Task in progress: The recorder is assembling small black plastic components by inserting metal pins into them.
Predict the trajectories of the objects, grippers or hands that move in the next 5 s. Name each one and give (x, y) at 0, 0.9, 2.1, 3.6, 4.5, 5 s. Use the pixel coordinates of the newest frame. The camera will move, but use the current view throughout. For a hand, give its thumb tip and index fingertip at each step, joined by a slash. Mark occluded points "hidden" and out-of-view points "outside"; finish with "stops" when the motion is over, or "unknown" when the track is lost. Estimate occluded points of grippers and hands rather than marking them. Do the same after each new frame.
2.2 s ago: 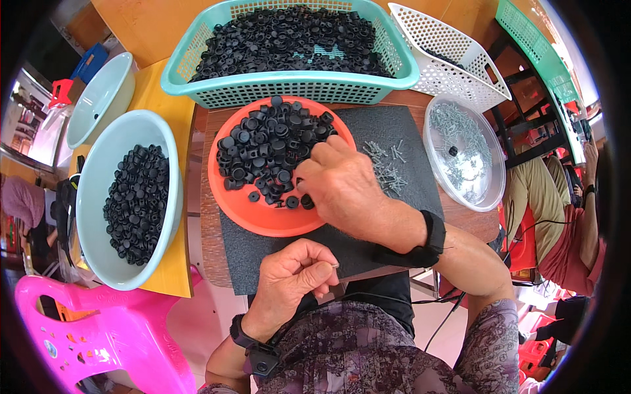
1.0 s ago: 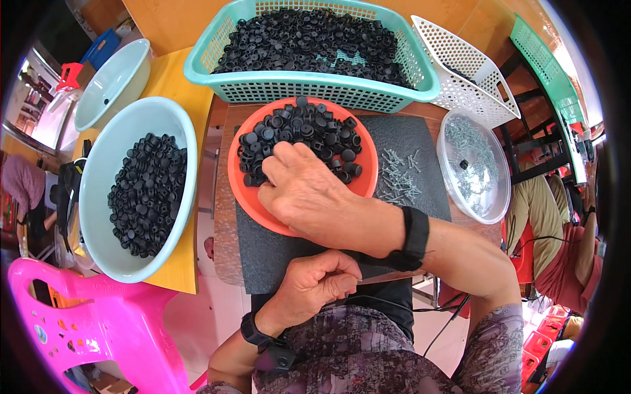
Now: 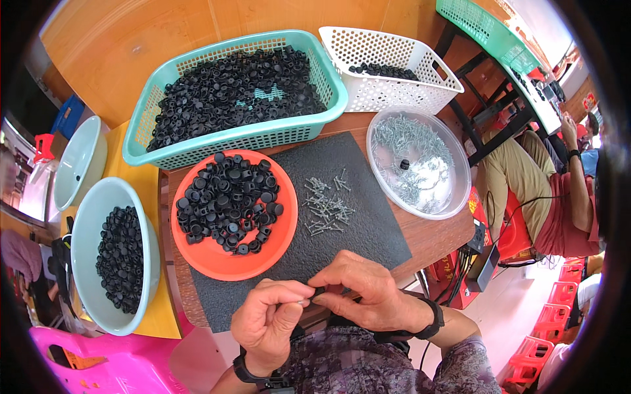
small black plastic disc: (318, 292) (324, 283) (319, 287) hidden (287, 295) (289, 294)
metal pin: hidden (319, 289) hidden hidden (296, 292) (298, 291)
left hand: (299, 304)/(295, 294) (314, 293)/(305, 286) (315, 293)/(305, 285) (316, 285)/(310, 273) (290, 300)/(283, 286) (293, 299)/(286, 286)
right hand: (320, 300)/(318, 283) (336, 282)/(323, 272) (328, 287)/(319, 276) (322, 281)/(319, 276) (260, 232)/(246, 223) (250, 239)/(235, 232)

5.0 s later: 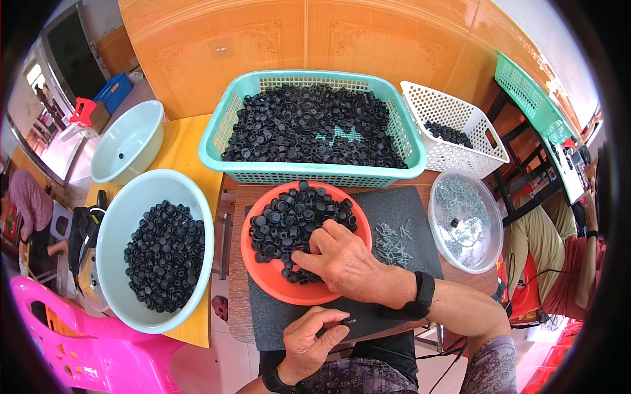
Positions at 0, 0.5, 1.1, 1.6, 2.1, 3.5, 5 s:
small black plastic disc: (344, 322) (342, 323) (340, 324) (344, 322) (369, 311) (371, 317) (373, 318)
metal pin: (352, 320) (350, 321) (348, 323) (349, 321) (373, 310) (376, 314) hidden
black plastic housing cap: hidden hidden (351, 279) (367, 294) (382, 307) (383, 313) (380, 315)
right hand: (318, 267)/(306, 258) (317, 264)/(307, 255) (366, 285)/(367, 281) (386, 308)/(390, 291) (382, 315)/(388, 299) (389, 317)/(382, 302) (382, 319)/(377, 302)

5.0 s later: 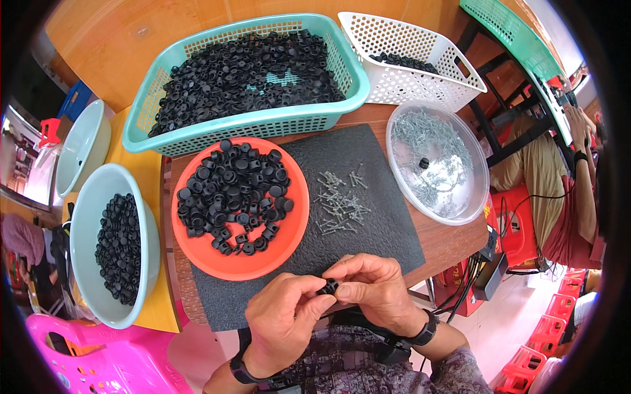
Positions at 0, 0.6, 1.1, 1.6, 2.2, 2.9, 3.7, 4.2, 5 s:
small black plastic disc: (323, 291) (322, 292) (321, 292) (321, 292) (321, 292) (319, 291) (311, 292) (309, 290) (318, 292)
black plastic housing cap: (331, 287) (331, 286) (329, 286) (331, 284) (330, 285) (328, 286) (319, 288) (318, 288) (326, 285)
left hand: (334, 295)/(319, 283) (327, 296)/(316, 286) (326, 296)/(314, 286) (322, 297)/(311, 285) (323, 299)/(309, 283) (324, 298)/(310, 283) (314, 299)/(298, 283) (307, 297)/(297, 281) (319, 299)/(306, 285)

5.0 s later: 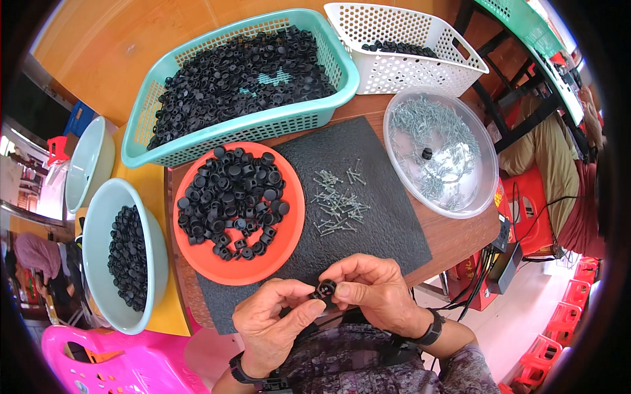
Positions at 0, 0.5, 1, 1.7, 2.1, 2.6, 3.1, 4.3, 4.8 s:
black plastic housing cap: (326, 288) (327, 288) (324, 291) (325, 295) (324, 298) (324, 300) (322, 299) hidden hidden
left hand: (318, 302)/(306, 287) (322, 300)/(311, 288) (322, 300)/(309, 290) (325, 305)/(311, 294) (326, 306)/(309, 292) (327, 310)/(310, 299) (333, 308)/(317, 287) (322, 300)/(303, 272) (320, 298)/(303, 273)
right hand: (336, 289)/(325, 275) (336, 289)/(326, 276) (333, 294)/(324, 279) (333, 299)/(326, 286) (333, 300)/(325, 288) (331, 302)/(322, 292) (329, 300)/(322, 292) (427, 105)/(418, 119) (434, 130)/(432, 122)

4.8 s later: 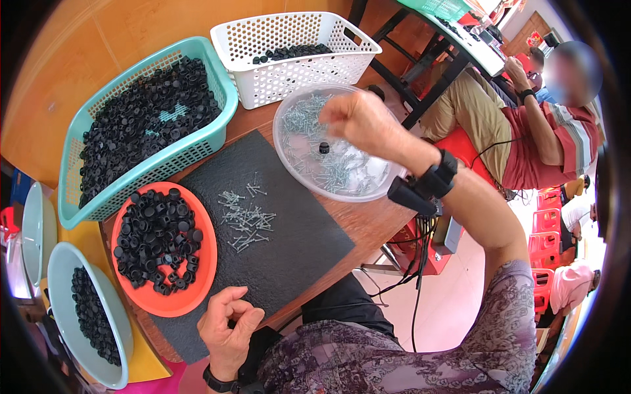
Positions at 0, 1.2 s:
right hand: (331, 125)/(328, 117) (328, 27)/(340, 36)

